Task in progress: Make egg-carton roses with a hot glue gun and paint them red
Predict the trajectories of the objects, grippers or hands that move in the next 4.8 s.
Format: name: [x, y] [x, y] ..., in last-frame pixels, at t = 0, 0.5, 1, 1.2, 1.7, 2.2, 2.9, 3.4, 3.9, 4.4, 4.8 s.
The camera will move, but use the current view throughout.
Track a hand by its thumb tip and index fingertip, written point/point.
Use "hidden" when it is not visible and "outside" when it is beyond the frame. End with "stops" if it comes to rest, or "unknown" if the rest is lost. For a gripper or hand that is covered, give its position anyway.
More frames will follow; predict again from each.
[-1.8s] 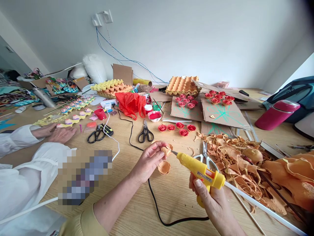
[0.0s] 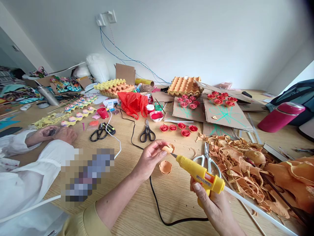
yellow hot glue gun: [201, 175] [203, 174] [201, 172] [205, 164] [206, 156] [202, 159] [199, 160] stops
rolled orange rose centre: [167, 149] [168, 151] [166, 148] [153, 137] [150, 133] [157, 138] [168, 149] [182, 172] [198, 166] [185, 172] [182, 175]
orange scalloped outer petal cup: [165, 167] [165, 167] [165, 167] [165, 167] [165, 167] [165, 167] [165, 167] [167, 167] [168, 168] [180, 173] [180, 175]
left hand: [168, 151]/[167, 146] [169, 152]/[168, 147] [164, 148]/[163, 143] [151, 138]/[150, 133] [148, 135]/[147, 130] [155, 139]/[155, 135] [168, 152]/[167, 147] [181, 177]/[183, 172] [171, 178]/[170, 166] [181, 185]/[187, 169] [183, 186]/[187, 171]
right hand: [194, 181]/[192, 189] [195, 179]/[192, 186] [195, 177]/[192, 184] [200, 169]/[193, 177] [205, 164]/[206, 167] [204, 164]/[208, 163] [203, 166]/[206, 169] [185, 176]/[184, 173] [201, 169]/[197, 164] [190, 177]/[186, 171] [186, 178]/[181, 174]

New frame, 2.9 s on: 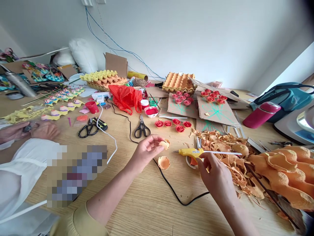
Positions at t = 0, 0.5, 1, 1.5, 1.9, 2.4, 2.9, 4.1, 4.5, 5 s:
rolled orange rose centre: [164, 144] [178, 165] [193, 160] [181, 166] [177, 168] [176, 168] [176, 168] [176, 168] [175, 170] [174, 171]
orange scalloped outer petal cup: [164, 163] [164, 162] [164, 162] [175, 167] [176, 169] [175, 169] [175, 169] [175, 168] [174, 170] [175, 172]
left hand: [165, 147]/[163, 142] [177, 170]/[179, 165] [166, 171]/[165, 160] [176, 178]/[182, 162] [178, 179]/[181, 164] [178, 179]/[182, 165] [179, 180]/[183, 166] [180, 179]/[183, 165] [179, 179]/[183, 171] [176, 182]/[180, 166]
right hand: [197, 159]/[199, 162] [180, 169]/[180, 167] [195, 162]/[192, 157] [185, 170]/[181, 164] [182, 171]/[177, 167] [181, 172]/[176, 168] [179, 173]/[175, 168] [178, 172]/[174, 166] [177, 173]/[172, 170] [190, 166]/[186, 162]

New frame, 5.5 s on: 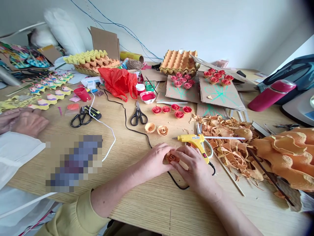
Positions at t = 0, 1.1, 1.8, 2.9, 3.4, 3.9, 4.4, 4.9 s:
rolled orange rose centre: [172, 157] [170, 157] [172, 157] [169, 157] [170, 156] [168, 151] stops
orange scalloped outer petal cup: [172, 158] [170, 158] [172, 157] [169, 158] [170, 156] [168, 152] stops
left hand: [173, 165]/[177, 155] [173, 165]/[175, 156] [174, 167]/[176, 153] [171, 164]/[173, 156] [173, 165]/[174, 153] [169, 160]/[172, 149] stops
right hand: [173, 160]/[169, 154] [173, 159]/[169, 158] [186, 151]/[181, 148] [172, 160]/[167, 155] [191, 148]/[187, 142] [208, 143]/[205, 147] [204, 150]/[206, 157] [202, 153]/[205, 158]

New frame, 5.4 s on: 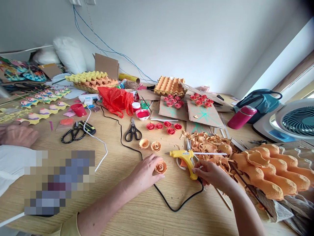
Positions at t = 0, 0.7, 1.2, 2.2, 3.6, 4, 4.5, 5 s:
yellow hot glue gun: [186, 158] [186, 158] [186, 158] [185, 157] hidden [127, 132] [132, 133] [132, 133]
rolled orange rose centre: [160, 167] [161, 167] [160, 167] [161, 168] [117, 179] [118, 183] [126, 177] [150, 162]
orange scalloped outer petal cup: [160, 168] [161, 167] [160, 168] [161, 169] [117, 180] [118, 184] [126, 177] [150, 163]
orange egg-carton rose: [156, 146] [156, 146] [156, 146] [156, 146] [156, 146] [156, 146] [156, 146] [164, 148]
left hand: [161, 176]/[163, 164] [161, 175]/[163, 164] [161, 176]/[163, 164] [164, 179]/[162, 167] [119, 184]/[118, 170] [120, 189]/[119, 173] [128, 181]/[130, 169] [150, 170]/[150, 159]
right hand: [191, 169]/[195, 173] [191, 169]/[194, 173] [191, 168]/[194, 172] [185, 163]/[191, 167] unknown

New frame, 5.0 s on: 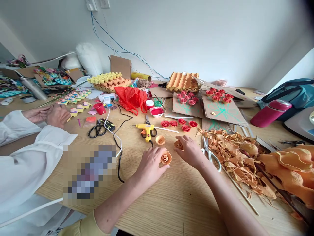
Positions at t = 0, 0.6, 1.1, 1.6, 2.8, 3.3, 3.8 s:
rolled orange rose centre: [166, 158] [163, 160] [163, 158] [168, 149] stops
orange scalloped outer petal cup: [166, 159] [163, 161] [163, 158] [168, 149] stops
plain orange egg-carton cup: [160, 140] [162, 138] [195, 133] [192, 141] [192, 140] [189, 142] [189, 142]
left hand: [166, 166]/[166, 155] [164, 166]/[164, 156] [163, 165]/[165, 156] [168, 154]/[169, 147] [211, 216]/[206, 216] outside/[209, 231] [198, 212]/[184, 215]
right hand: [175, 149]/[175, 139] [161, 143]/[160, 136] [192, 137]/[191, 129] [189, 145]/[187, 138] [191, 144]/[188, 137] [190, 144]/[187, 136] [193, 130]/[186, 130]

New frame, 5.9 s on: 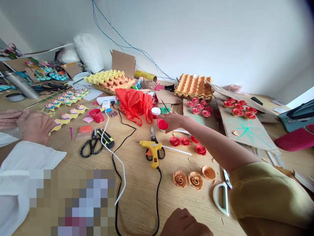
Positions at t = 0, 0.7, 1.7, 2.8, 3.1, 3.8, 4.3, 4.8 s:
small bowl of red paint: [163, 125] [207, 194] [215, 227] stops
dark thin paintbrush: hidden hidden hidden outside outside outside outside [242, 234]
left hand: [205, 234]/[207, 234] [177, 198]/[183, 194] [179, 195]/[181, 190] [182, 198]/[188, 195] [181, 198]/[187, 194] outside/[202, 202] outside/[204, 196] [185, 187]/[196, 173]
right hand: [167, 133]/[156, 117] [210, 210]/[191, 169] outside unknown

